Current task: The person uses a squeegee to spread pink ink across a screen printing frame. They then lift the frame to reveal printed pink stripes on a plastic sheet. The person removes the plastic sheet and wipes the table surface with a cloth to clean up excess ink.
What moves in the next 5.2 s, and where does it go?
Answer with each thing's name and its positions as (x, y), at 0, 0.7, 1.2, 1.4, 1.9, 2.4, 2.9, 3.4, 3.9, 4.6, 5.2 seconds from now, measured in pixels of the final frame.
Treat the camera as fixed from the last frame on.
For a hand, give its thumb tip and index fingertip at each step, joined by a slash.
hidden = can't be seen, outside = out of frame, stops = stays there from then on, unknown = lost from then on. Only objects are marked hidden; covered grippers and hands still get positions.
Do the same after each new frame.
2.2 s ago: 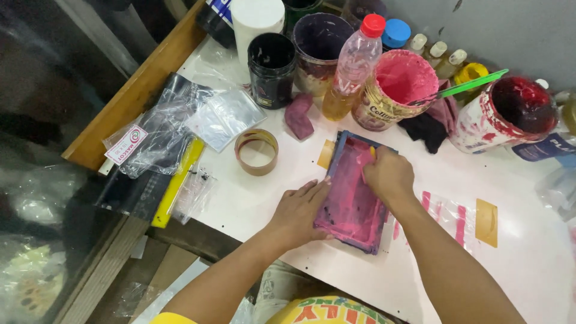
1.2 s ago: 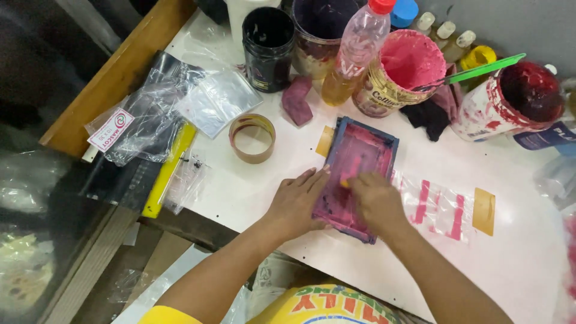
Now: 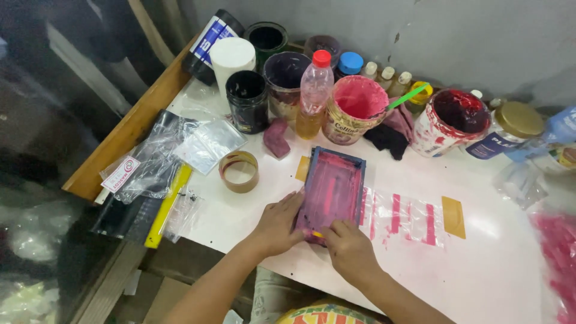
blue screen printing frame with pink ink: (333, 196) (332, 199) (334, 199) (333, 201) (332, 197) (256, 178) (246, 170) (244, 174) (247, 177) (256, 171) (257, 170)
small yellow squeegee: (318, 234) (223, 199) stops
left hand: (310, 231)/(304, 191) (285, 210)/(279, 185) (306, 196)/(297, 193) (308, 202)/(300, 199) (302, 200)/(299, 203) (223, 184)/(218, 184) (212, 168)/(209, 172) (206, 169)/(207, 171) (210, 172)/(209, 170) (216, 162)/(219, 162) (229, 150)/(218, 147)
right hand: (330, 237)/(321, 231) (367, 259)/(370, 242) (436, 252)/(440, 239) (435, 252)/(434, 242) (433, 250)/(438, 240) (434, 251)/(438, 239) (443, 250)/(449, 237) stops

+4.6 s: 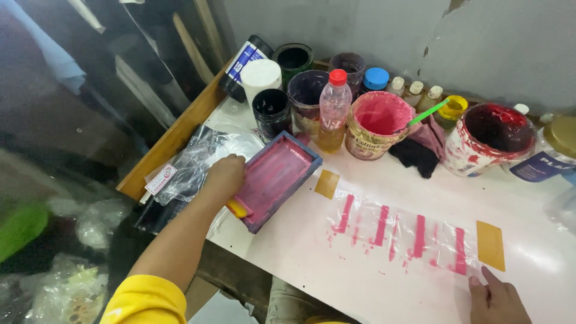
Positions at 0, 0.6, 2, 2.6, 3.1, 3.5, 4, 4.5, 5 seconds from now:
blue screen printing frame with pink ink: (274, 181) (272, 180) (260, 173) stops
clear plastic sheet with pink stripes: (400, 231) (400, 231) (392, 231) (392, 233) (391, 230) (402, 221) (426, 257) (563, 318) outside
left hand: (237, 171)/(240, 171) (247, 161)/(239, 158) (320, 198)/(321, 188) (330, 192)/(330, 191) (331, 190)/(329, 194) (337, 187)/(336, 187) (374, 199)/(371, 195) (563, 229)/(555, 226) outside
right hand: (477, 278)/(486, 267) (476, 276)/(484, 266) (484, 251)/(482, 240) (470, 244)/(465, 238) (477, 249)/(472, 244) (492, 246)/(493, 244) (535, 322)/(530, 311) outside outside

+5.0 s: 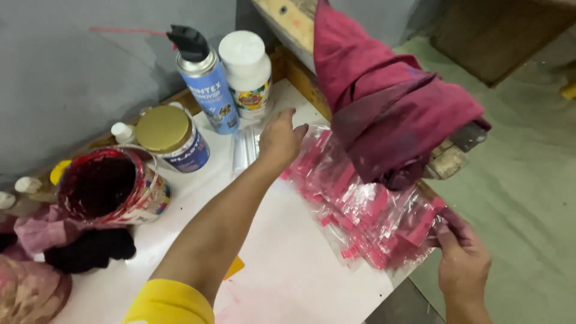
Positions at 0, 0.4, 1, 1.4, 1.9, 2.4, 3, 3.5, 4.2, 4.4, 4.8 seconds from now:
left hand: (305, 125)/(293, 110) (243, 187)/(234, 168) outside outside outside outside outside outside outside outside outside
right hand: (440, 226)/(442, 211) (452, 247)/(474, 229) (311, 295)/(309, 274) outside/(274, 323) outside outside outside outside outside outside outside

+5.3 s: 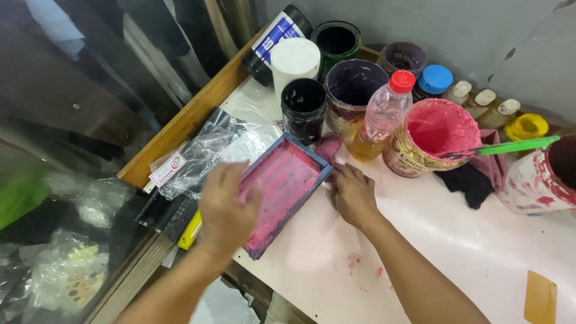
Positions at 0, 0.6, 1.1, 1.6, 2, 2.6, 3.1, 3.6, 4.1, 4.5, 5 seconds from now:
small pink-stained rag: (329, 150) (363, 247) (373, 297) (380, 318) outside (453, 295) (373, 276) (449, 303) (363, 301) outside (351, 259)
left hand: (255, 181)/(248, 165) (355, 247)/(358, 237) (370, 274)/(365, 293) (364, 293)/(355, 308) (306, 261)/(307, 258) (313, 269)/(312, 261) (310, 286)/(299, 246) (317, 286)/(315, 251) (311, 292)/(309, 251) (316, 290)/(315, 251) (311, 298)/(309, 250)
right hand: (333, 191)/(327, 172) (373, 267)/(372, 259) (376, 283)/(372, 285) (374, 310)/(365, 301) outside outside/(431, 307) outside/(363, 297) outside/(430, 318) outside/(348, 318) outside (332, 313)/(335, 269)

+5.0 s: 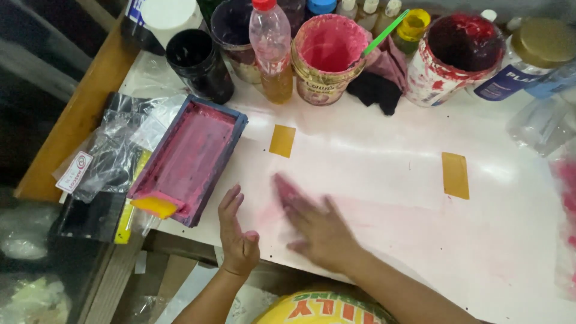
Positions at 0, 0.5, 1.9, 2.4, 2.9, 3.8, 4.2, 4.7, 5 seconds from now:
small pink-stained rag: (286, 191) (282, 199) (525, 264) (325, 199) (354, 228) (271, 212) (255, 142) (244, 102) (254, 129)
left hand: (251, 235)/(242, 196) (250, 235)/(242, 194) (257, 227)/(249, 196) (314, 225)/(315, 198) (335, 227)/(338, 227) (274, 223)/(259, 198) (281, 235)/(265, 200) (278, 232)/(264, 196) (283, 232)/(268, 196)
right hand: (289, 247)/(282, 208) (285, 267)/(280, 221) (475, 294)/(505, 273) (327, 224)/(323, 218) (356, 231)/(361, 231) (282, 231)/(277, 200) (261, 158)/(267, 145) (250, 127)/(247, 103) (257, 152)/(257, 127)

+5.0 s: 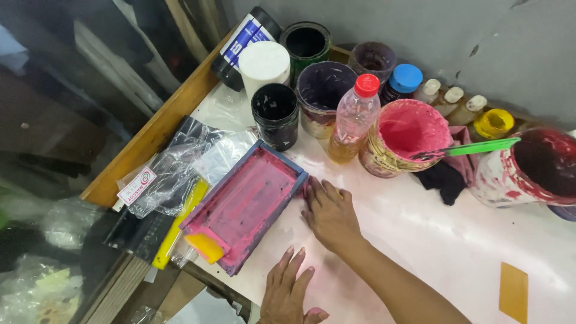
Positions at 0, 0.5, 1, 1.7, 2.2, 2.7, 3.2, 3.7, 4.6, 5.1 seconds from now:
black cloth: (442, 180) (442, 180) (435, 173) (423, 227) (417, 190) (444, 200) (344, 287) outside outside outside
tub of pink ink with green spatula: (405, 138) (405, 138) (405, 138) (428, 174) (401, 138) stops
left hand: (323, 316)/(312, 267) (322, 309)/(307, 269) (322, 309)/(309, 270) (325, 309)/(310, 270) (326, 305)/(311, 269) (324, 306)/(310, 270) outside/(299, 279) outside/(303, 285) outside/(344, 312) outside/(322, 292)
right hand: (304, 210)/(309, 184) (316, 199)/(318, 177) (413, 193)/(421, 180) (409, 235)/(433, 213) (388, 181)/(407, 167) (421, 191)/(434, 174) (319, 311)/(313, 277) outside/(440, 299) (400, 316)/(445, 292) (450, 318)/(438, 312)

